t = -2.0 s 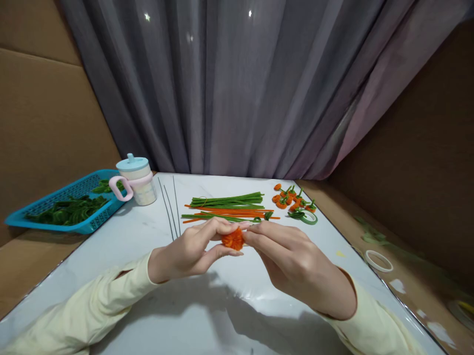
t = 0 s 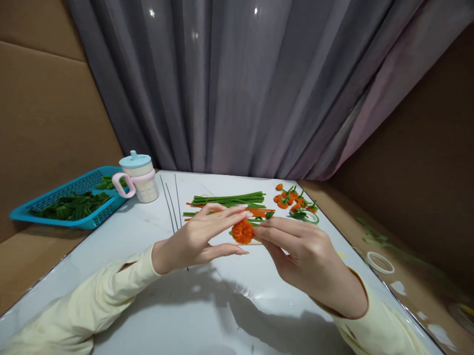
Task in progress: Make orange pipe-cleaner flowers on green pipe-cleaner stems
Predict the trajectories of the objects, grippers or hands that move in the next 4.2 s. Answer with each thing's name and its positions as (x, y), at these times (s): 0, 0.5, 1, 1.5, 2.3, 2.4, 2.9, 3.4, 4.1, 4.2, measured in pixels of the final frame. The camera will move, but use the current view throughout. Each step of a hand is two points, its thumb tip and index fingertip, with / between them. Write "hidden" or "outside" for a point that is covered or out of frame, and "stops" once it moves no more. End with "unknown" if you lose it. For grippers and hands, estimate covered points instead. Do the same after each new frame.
orange pipe-cleaner flower with green stem: (243, 232) (241, 235) (240, 254) (241, 257) (236, 258) (236, 258) (234, 256) stops
left hand: (240, 252)/(253, 213) (236, 248)/(252, 217) (237, 262)/(257, 243) (240, 269)/(260, 249) (239, 270)/(259, 250) (238, 268)/(257, 251) (237, 268)/(255, 247) (236, 269)/(251, 250) (235, 289)/(252, 246) (237, 282)/(250, 251)
right hand: (265, 233)/(254, 244) (269, 234)/(252, 228) (256, 248)/(249, 266) (248, 258)/(245, 266) (250, 258)/(240, 267) (250, 258)/(240, 268) (247, 262)/(238, 265) (251, 253)/(240, 267) (245, 255)/(239, 263) (244, 254)/(238, 263)

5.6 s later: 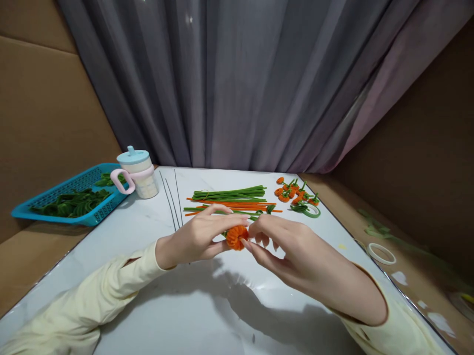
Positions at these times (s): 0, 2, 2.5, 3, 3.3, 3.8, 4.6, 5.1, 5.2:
orange pipe-cleaner flower with green stem: (237, 237) hidden (283, 203) (278, 204) hidden hidden hidden hidden hidden
bunch of orange pipe cleaners: (233, 206) (233, 206) (233, 206) (233, 206) (233, 206) (221, 204) (226, 176) (208, 217) (209, 240)

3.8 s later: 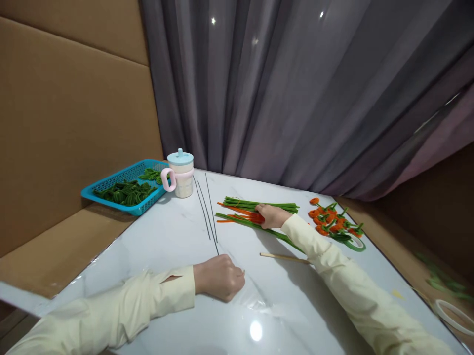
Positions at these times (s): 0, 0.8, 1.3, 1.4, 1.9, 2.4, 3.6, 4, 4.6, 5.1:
bunch of orange pipe cleaners: (253, 217) (266, 190) (256, 232) (254, 256) (275, 280) (276, 288) (275, 292) (273, 291) (272, 272) (282, 266)
orange pipe cleaner: hidden hidden hidden hidden hidden hidden (246, 244) (262, 243) (269, 232) (275, 235)
left hand: (237, 281)/(232, 285) (239, 280)/(233, 282) (245, 244)/(252, 254) (247, 244)/(254, 252) (254, 255)/(257, 263) (257, 259)/(257, 268) (254, 258)/(254, 269) (253, 248)/(254, 266) (246, 239)/(255, 252) (242, 221)/(249, 240)
right hand: (263, 225)/(256, 215) (269, 194)/(263, 194) (260, 238)/(250, 216) (259, 257)/(245, 239) (263, 259)/(259, 258) (260, 270)/(258, 259) (261, 274)/(267, 269) (270, 248)/(269, 254) (281, 239)/(279, 228) (289, 261)/(282, 252)

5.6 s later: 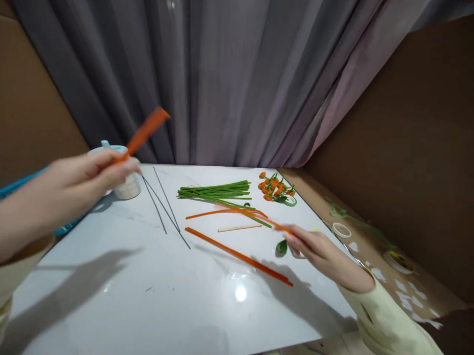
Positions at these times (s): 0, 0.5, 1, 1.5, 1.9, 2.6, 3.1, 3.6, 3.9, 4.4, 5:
orange pipe cleaner: (132, 148) (145, 274) (146, 269) (160, 260) (165, 261) (161, 261) (171, 260) (224, 216) (226, 215) (214, 222) (210, 227)
orange pipe cleaner: (278, 226) (279, 263) (286, 259) (281, 252) (281, 252) (281, 252) (279, 257) (267, 243) (262, 240) (267, 247) (260, 251)
white earbud case with blue pattern: (296, 246) (296, 246) (296, 246) (299, 245) (316, 219) (327, 195) (319, 196) stops
left hand: (148, 190)/(146, 190) (193, 273)/(178, 270) (213, 250)/(204, 253) (217, 248)/(212, 256) (219, 248)/(214, 257) (216, 245)/(216, 251) (225, 242)/(222, 254) (228, 215)/(226, 226) (228, 212)/(226, 223) (228, 217)/(231, 223) (226, 219)/(227, 224)
right hand: (284, 237)/(278, 240) (276, 268)/(282, 268) (232, 252)/(231, 253) (294, 246)/(295, 243) (313, 227)/(309, 222) (318, 196)/(319, 196) (246, 246)/(239, 250) (237, 216)/(235, 222) (235, 216)/(234, 225) (236, 215)/(225, 212) (234, 219)/(221, 211)

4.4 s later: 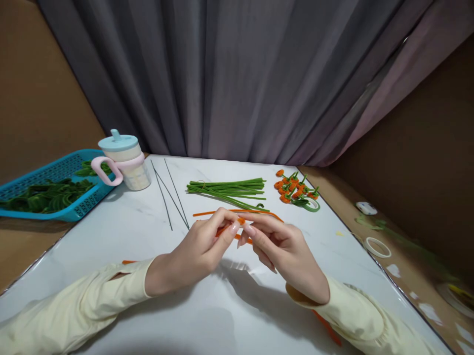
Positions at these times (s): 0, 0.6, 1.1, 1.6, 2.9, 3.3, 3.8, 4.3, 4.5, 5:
orange pipe cleaner: (220, 231) (214, 236) (213, 239) (213, 235) (211, 248) (212, 250) (211, 245) (214, 257) stops
orange pipe cleaner: (289, 281) (279, 284) (280, 280) (278, 283) (279, 285) (278, 276) (279, 269) (278, 274) (278, 279) (276, 277)
left hand: (237, 226)/(240, 233) (234, 228)/(235, 233) (237, 228)/(241, 231) (239, 225)/(237, 233) (241, 234)/(240, 243) (240, 234)/(240, 244) (240, 229)/(240, 237) (244, 248)/(249, 254) (247, 252)/(251, 258) (246, 252)/(250, 258)
right hand: (247, 225)/(234, 219) (244, 229)/(229, 217) (248, 227)/(233, 214) (246, 230)/(230, 219) (253, 243)/(239, 225) (254, 242)/(241, 222) (246, 237)/(242, 233) (250, 236)/(250, 275) (252, 240)/(249, 276) (250, 241)/(246, 276)

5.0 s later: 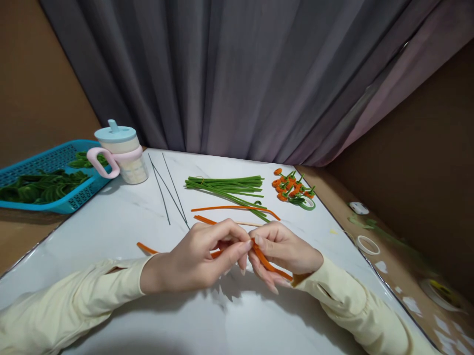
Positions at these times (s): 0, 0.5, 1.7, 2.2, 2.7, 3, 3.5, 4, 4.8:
orange pipe cleaner: (216, 253) (214, 249) (237, 232) (237, 223) (216, 227) (215, 227) (214, 231) (211, 237) (212, 236)
orange pipe cleaner: (276, 270) (273, 268) (284, 275) (282, 274) (279, 277) (276, 282) (278, 287) stops
left hand: (246, 246)/(250, 252) (244, 240)/(246, 246) (249, 229)/(249, 238) (242, 224)/(247, 228) (240, 226)/(243, 222) (239, 226)/(243, 226) (240, 226)/(244, 233) (238, 227)/(241, 243) (238, 225)/(240, 243)
right hand: (250, 236)/(246, 270) (246, 234)/(243, 264) (251, 231)/(252, 252) (248, 225)/(248, 244) (246, 228)/(245, 247) (246, 232)/(244, 251) stops

